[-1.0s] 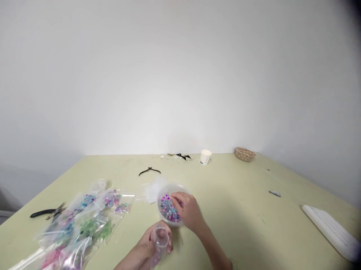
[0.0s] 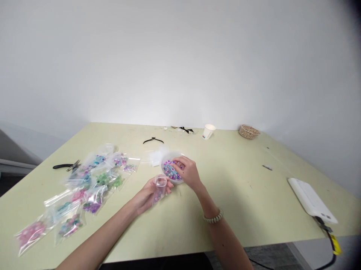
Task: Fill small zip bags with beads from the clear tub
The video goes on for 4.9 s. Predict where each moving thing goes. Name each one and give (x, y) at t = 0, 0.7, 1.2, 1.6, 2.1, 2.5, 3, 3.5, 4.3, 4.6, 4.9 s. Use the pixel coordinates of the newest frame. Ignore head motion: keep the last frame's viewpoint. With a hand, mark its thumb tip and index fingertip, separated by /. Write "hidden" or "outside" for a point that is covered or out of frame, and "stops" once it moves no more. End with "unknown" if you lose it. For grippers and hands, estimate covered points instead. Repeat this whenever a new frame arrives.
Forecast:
small clear zip bag of pale purple beads: (159, 190) (160, 189) (154, 196) (157, 188) (158, 187) (159, 186) (151, 182) (156, 175) (152, 176) stops
left hand: (154, 183)/(170, 181) (156, 182)/(172, 184) (140, 180)/(166, 195) (147, 173)/(168, 180) (152, 173)/(170, 179) (151, 172)/(171, 181) (159, 178)/(161, 163) (159, 175)/(163, 163) (149, 164)/(159, 163) stops
right hand: (172, 164)/(171, 162) (165, 174)/(162, 177) (171, 175)/(169, 172) (171, 175)/(168, 175) (168, 167)/(168, 166) (164, 171)/(163, 172) (168, 166)/(166, 167) (168, 166)/(167, 167) (166, 173)/(164, 178) stops

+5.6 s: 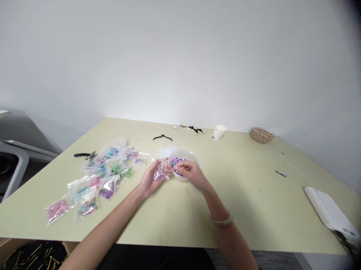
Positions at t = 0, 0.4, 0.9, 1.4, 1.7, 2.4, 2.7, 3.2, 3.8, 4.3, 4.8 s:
left hand: (160, 160)/(168, 159) (160, 160)/(169, 159) (160, 160)/(169, 159) (161, 159)/(170, 159) (161, 160)/(170, 160) (163, 161)/(171, 161) (163, 161)/(171, 160) (164, 161)/(171, 160) (165, 162)/(171, 161) (166, 163)/(172, 162) (169, 164)/(174, 170)

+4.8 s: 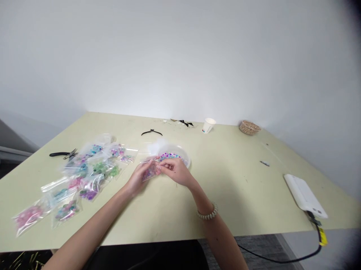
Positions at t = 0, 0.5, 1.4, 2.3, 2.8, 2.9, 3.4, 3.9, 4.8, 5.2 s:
left hand: (155, 160)/(161, 166) (155, 160)/(160, 166) (155, 160)/(160, 165) (155, 160)/(162, 159) stops

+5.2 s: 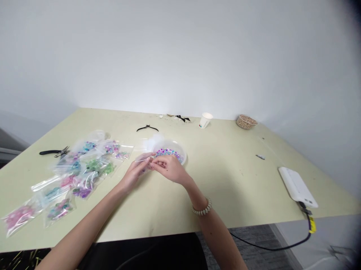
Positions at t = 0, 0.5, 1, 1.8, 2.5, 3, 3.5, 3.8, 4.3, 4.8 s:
right hand: (152, 165)/(152, 169) (152, 165)/(152, 169) (152, 165)/(152, 169) (152, 165)/(153, 170) (152, 164)/(153, 170) (152, 165)/(153, 170) (152, 164)/(152, 169) (154, 160)/(152, 164) (157, 158)/(153, 156) (156, 158)/(153, 156)

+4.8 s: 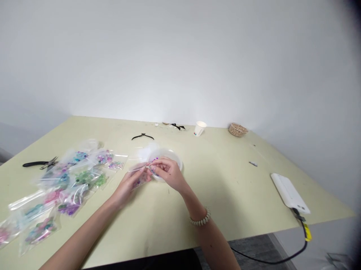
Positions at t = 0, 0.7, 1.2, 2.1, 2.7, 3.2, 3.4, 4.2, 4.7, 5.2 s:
small clear zip bag of pale purple beads: (140, 174) (140, 174) (142, 180) (143, 191) (140, 189) (135, 191) (135, 190) (136, 191) (136, 186) (139, 191)
left hand: (147, 167)/(153, 167) (146, 167)/(152, 166) (149, 172)/(155, 176) (149, 178)/(158, 188) (143, 174)/(150, 184) (138, 188)/(144, 187) (143, 185)/(143, 184) (153, 191)/(140, 192) (152, 181)/(143, 190) (157, 189)/(143, 195)
right hand: (152, 168)/(149, 166) (152, 168)/(149, 168) (152, 168)/(150, 168) (153, 167)/(151, 163) (155, 162)/(155, 160) (153, 163)/(154, 161) (153, 163)/(154, 161) (153, 164)/(153, 163) (153, 164)/(153, 163) (154, 164)/(156, 162)

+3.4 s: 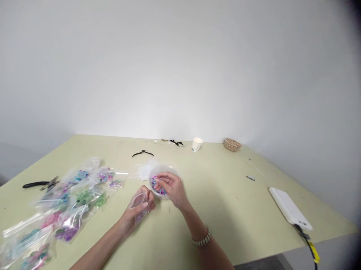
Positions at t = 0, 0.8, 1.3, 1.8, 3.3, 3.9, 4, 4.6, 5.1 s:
small clear zip bag of pale purple beads: (139, 208) (139, 210) (139, 204) (142, 210) (139, 210) (153, 192) (154, 191) (155, 191) (155, 197)
left hand: (147, 203)/(146, 202) (156, 209)/(143, 211) (155, 199)/(145, 209) (159, 207)/(145, 214) (147, 214)/(149, 215) (156, 197)/(161, 195) (157, 199)/(162, 196) (159, 199)/(160, 198) (163, 209)/(164, 199)
right hand: (156, 180)/(156, 178) (156, 181)/(155, 180) (155, 181)/(155, 180) (157, 182)/(159, 179) (147, 196)/(148, 200) (161, 179)/(162, 188) (161, 179)/(162, 188) (163, 178)/(162, 186) (164, 177)/(163, 187)

